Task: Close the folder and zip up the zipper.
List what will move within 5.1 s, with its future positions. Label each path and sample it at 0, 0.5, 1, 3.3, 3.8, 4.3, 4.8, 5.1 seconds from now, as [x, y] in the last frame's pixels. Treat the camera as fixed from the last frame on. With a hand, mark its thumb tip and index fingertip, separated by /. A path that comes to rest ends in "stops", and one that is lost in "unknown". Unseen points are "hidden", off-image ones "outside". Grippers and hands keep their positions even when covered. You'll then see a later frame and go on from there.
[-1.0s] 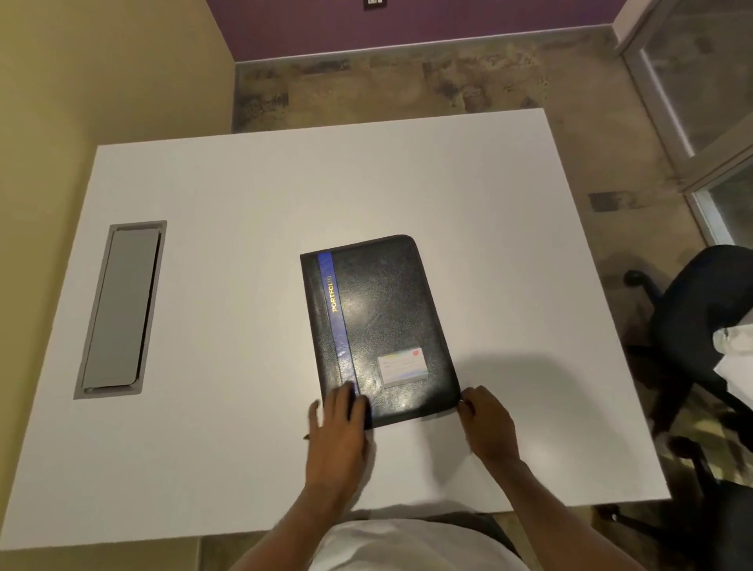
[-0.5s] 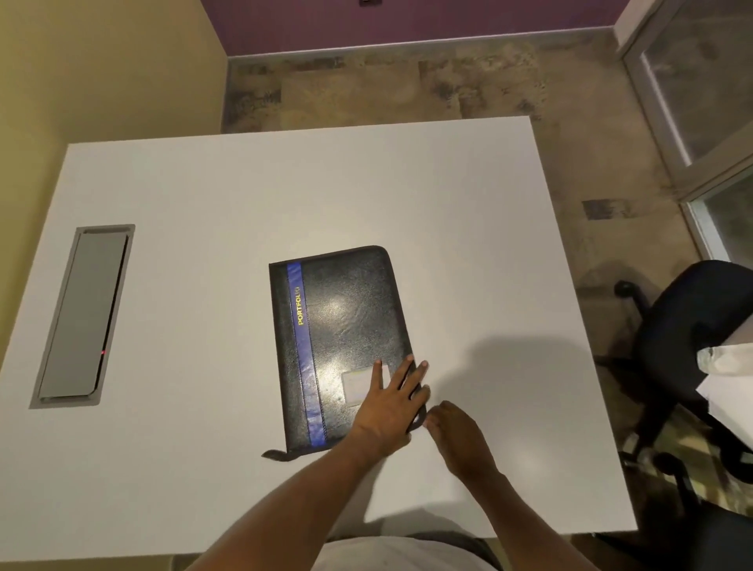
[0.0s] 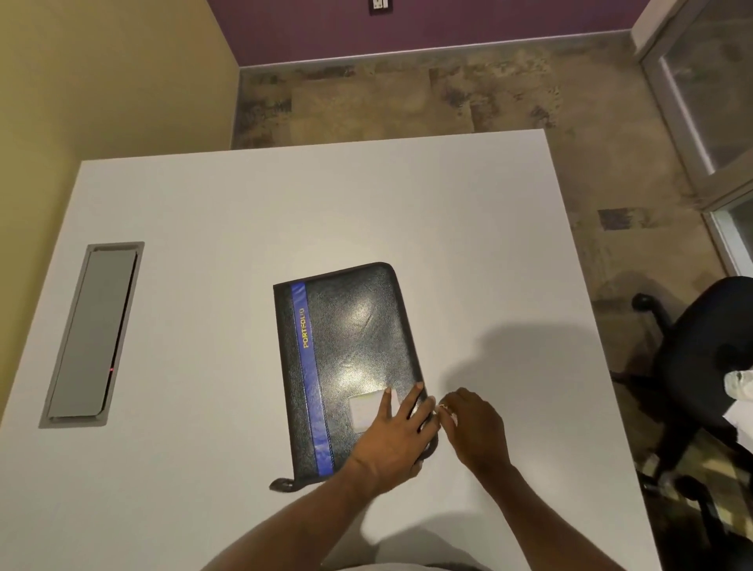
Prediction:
black zippered portfolio folder with blue stripe: [352, 369] [348, 369] [345, 363] hidden [342, 369] [345, 372] [321, 355] [256, 302]
left hand: [417, 459]/[426, 415] [405, 452]/[413, 431] [414, 429]/[415, 394] unknown
right hand: [443, 410]/[447, 415] [417, 317]/[423, 320] [412, 282]/[415, 285] [314, 254]/[316, 247] [374, 319]/[391, 287] [372, 398]/[405, 369] [354, 378]/[382, 357] [290, 320]/[318, 301]

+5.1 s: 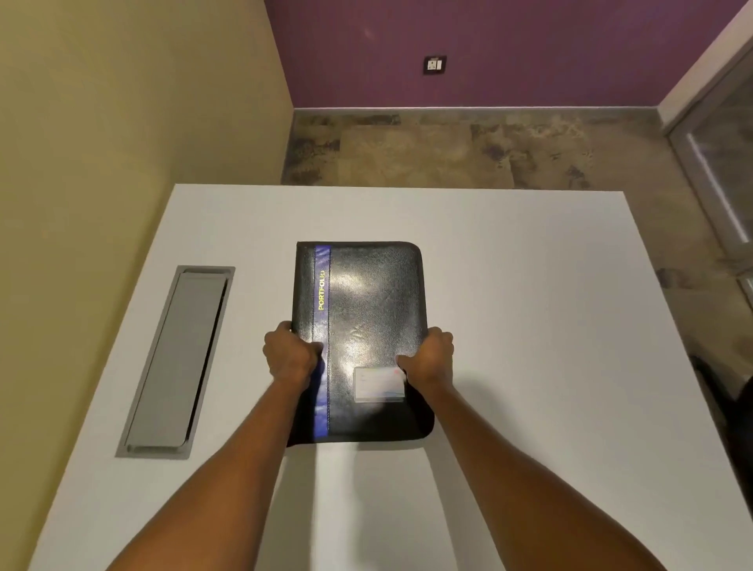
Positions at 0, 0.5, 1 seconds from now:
black zippered portfolio folder with blue stripe: [360, 338] [320, 297] [320, 295]
left hand: [326, 348]/[296, 331] [287, 305]/[268, 296] [285, 318]/[271, 310]
right hand: [398, 359]/[424, 342] [353, 310]/[377, 296] [359, 319]/[373, 300]

